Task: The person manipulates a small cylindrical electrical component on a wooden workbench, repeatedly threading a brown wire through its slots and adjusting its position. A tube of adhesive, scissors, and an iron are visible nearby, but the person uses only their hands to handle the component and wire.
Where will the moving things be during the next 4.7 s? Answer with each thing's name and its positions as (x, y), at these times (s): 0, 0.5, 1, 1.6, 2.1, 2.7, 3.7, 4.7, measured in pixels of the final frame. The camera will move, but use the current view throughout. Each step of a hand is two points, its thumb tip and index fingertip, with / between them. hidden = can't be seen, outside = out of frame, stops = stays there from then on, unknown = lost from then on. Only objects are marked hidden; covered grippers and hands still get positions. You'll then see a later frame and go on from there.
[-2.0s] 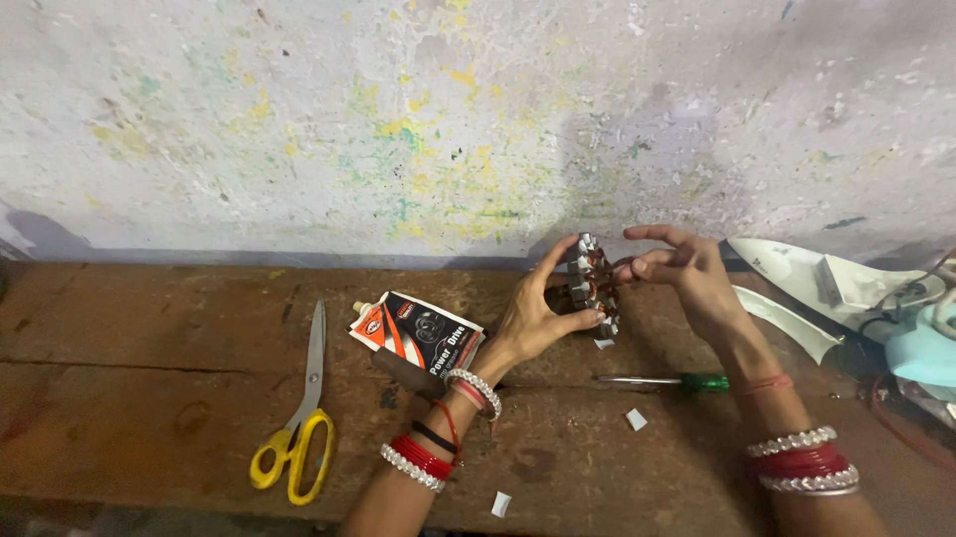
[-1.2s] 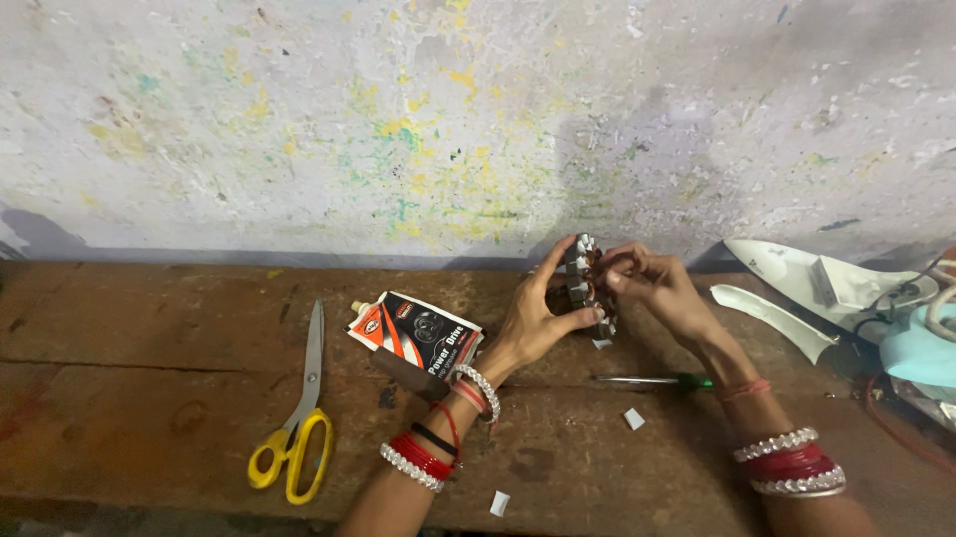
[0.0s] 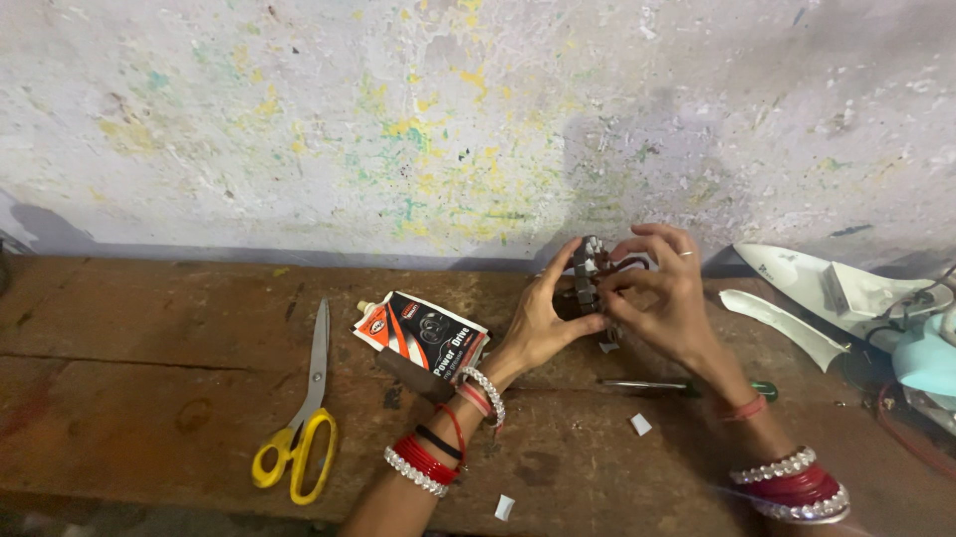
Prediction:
left hand: (609, 326)/(578, 237) (606, 326)/(578, 238) (604, 326)/(577, 239) (595, 320)/(573, 237) (572, 296)/(569, 284) (570, 289)/(570, 283) (589, 295)/(589, 285) (594, 293)/(593, 284)
right hand: (607, 299)/(607, 290) (609, 291)/(609, 282) (587, 293)/(593, 281) (612, 270)/(593, 247) (631, 260)/(620, 253) (630, 259)/(619, 257) stops

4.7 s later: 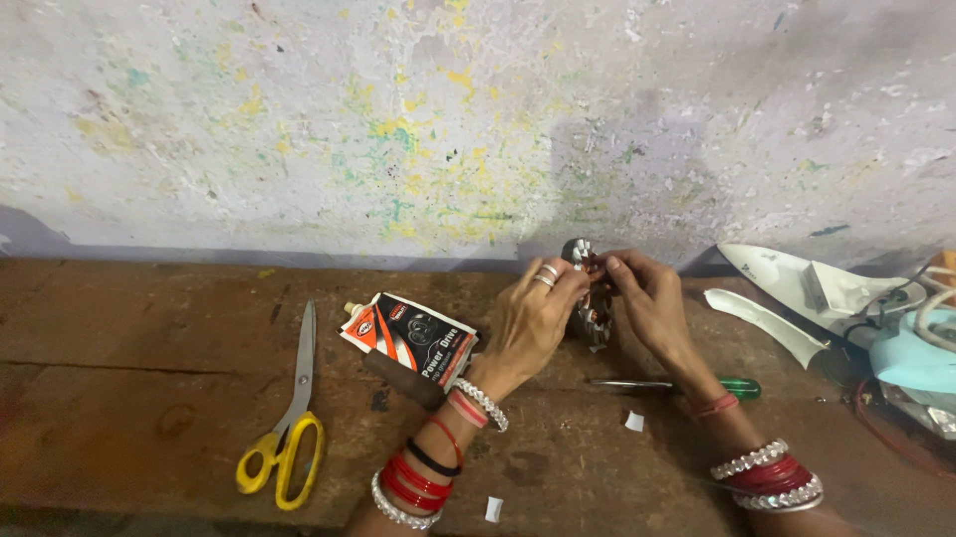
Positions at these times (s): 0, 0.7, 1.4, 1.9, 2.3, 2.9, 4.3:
left hand: (578, 292)/(578, 284) (612, 254)/(613, 242) (589, 264)/(598, 244) (580, 290)/(585, 279) (600, 290)/(589, 274) (603, 257)/(599, 255) (605, 257)/(599, 260)
right hand: (612, 261)/(599, 260) (613, 264)/(603, 259) (630, 267)/(625, 237) (642, 271)/(631, 244) (639, 262)/(634, 240) (595, 291)/(602, 241) (606, 276)/(597, 280)

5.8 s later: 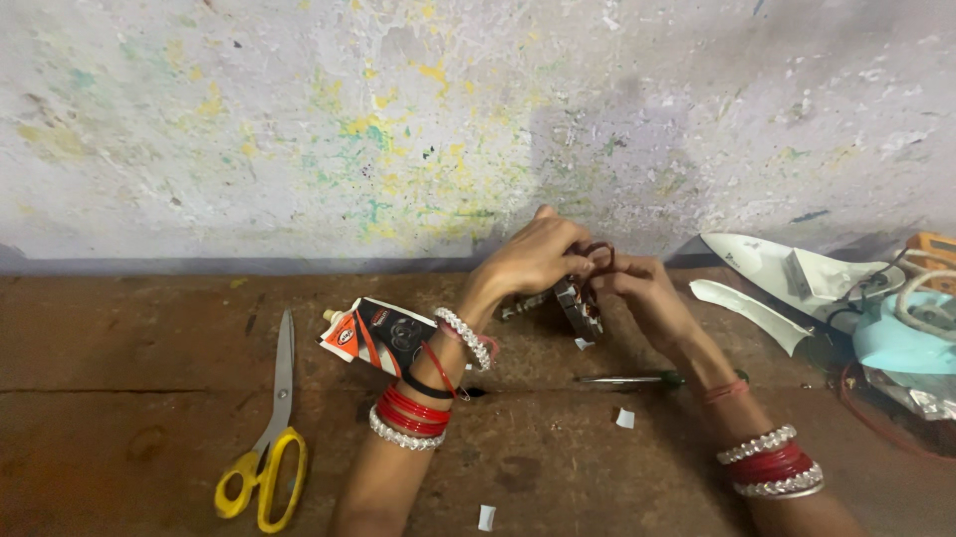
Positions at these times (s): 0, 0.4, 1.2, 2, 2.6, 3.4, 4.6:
left hand: (590, 272)/(579, 261) (599, 262)/(587, 262) (582, 274)/(577, 267) (585, 258)/(579, 258) (585, 256)/(582, 265) (582, 254)/(580, 260) (575, 260)/(583, 247)
right hand: (600, 281)/(583, 274) (591, 287)/(583, 283) (618, 256)/(601, 265) (596, 269)/(581, 266) (624, 255)/(609, 268) (607, 260)/(592, 259) (608, 274)/(596, 242)

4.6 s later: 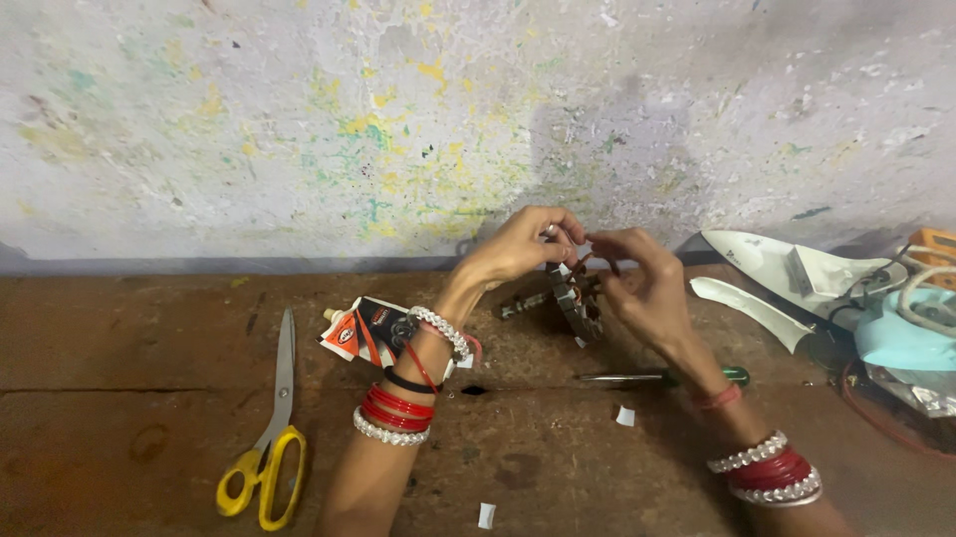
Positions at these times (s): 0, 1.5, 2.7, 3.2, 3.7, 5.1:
round slotted metal motor stator: (574, 295) (566, 284) (562, 282) (541, 269) stops
brown copper wire coil: (596, 258) (584, 274) (584, 276) stops
left hand: (573, 257)/(580, 243) (522, 290)/(534, 241) (585, 328)/(560, 262) (573, 319)/(517, 246) (576, 324)/(526, 247) (573, 322)/(527, 244)
right hand: (606, 271)/(593, 238) (584, 273)/(591, 267) (588, 272)/(587, 258) (583, 276)/(583, 257) (591, 267)/(591, 261) (594, 267)/(591, 259)

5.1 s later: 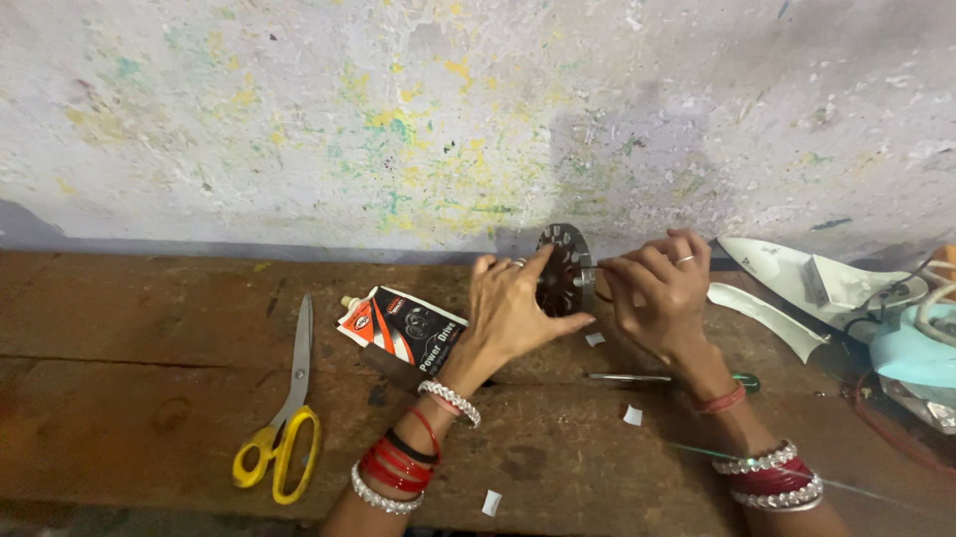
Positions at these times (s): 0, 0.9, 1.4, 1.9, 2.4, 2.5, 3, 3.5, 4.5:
brown copper wire coil: (603, 285) (602, 285) (595, 286) (589, 282) (595, 281) (596, 281) (616, 282) (617, 271) (582, 274)
left hand: (589, 324)/(545, 244) (590, 330)/(546, 247) (587, 325)/(546, 249) (579, 317)/(531, 243) (578, 316)/(541, 246) (576, 316)/(548, 247) (583, 309)/(566, 263) (587, 292)/(570, 253) (551, 264)/(552, 272)
right hand: (613, 271)/(610, 262) (612, 271)/(613, 268) (597, 282)/(595, 278) (592, 294)/(591, 290) (578, 300)/(584, 258) (579, 299)/(583, 263) (592, 281)/(604, 239) (609, 276)/(616, 235) (575, 306)/(582, 233)

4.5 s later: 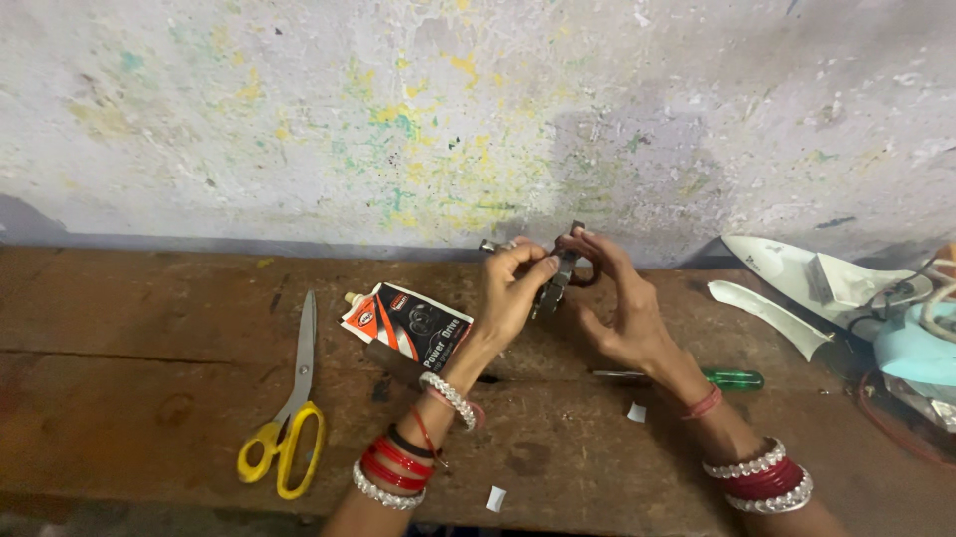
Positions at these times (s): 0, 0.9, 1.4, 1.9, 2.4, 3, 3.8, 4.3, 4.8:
left hand: (554, 260)/(555, 268) (545, 259)/(540, 255) (539, 261)/(547, 263) (553, 277)/(563, 249) (570, 313)/(605, 279) (565, 318)/(552, 217) (580, 320)/(556, 218) (587, 326)/(554, 216) (587, 330)/(562, 228)
right hand: (578, 302)/(586, 229) (581, 293)/(571, 229) (585, 292)/(568, 226) (585, 292)/(571, 226) (573, 291)/(566, 247) (590, 305)/(572, 233) (587, 285)/(591, 235) (628, 282)/(614, 285) (635, 278)/(617, 282)

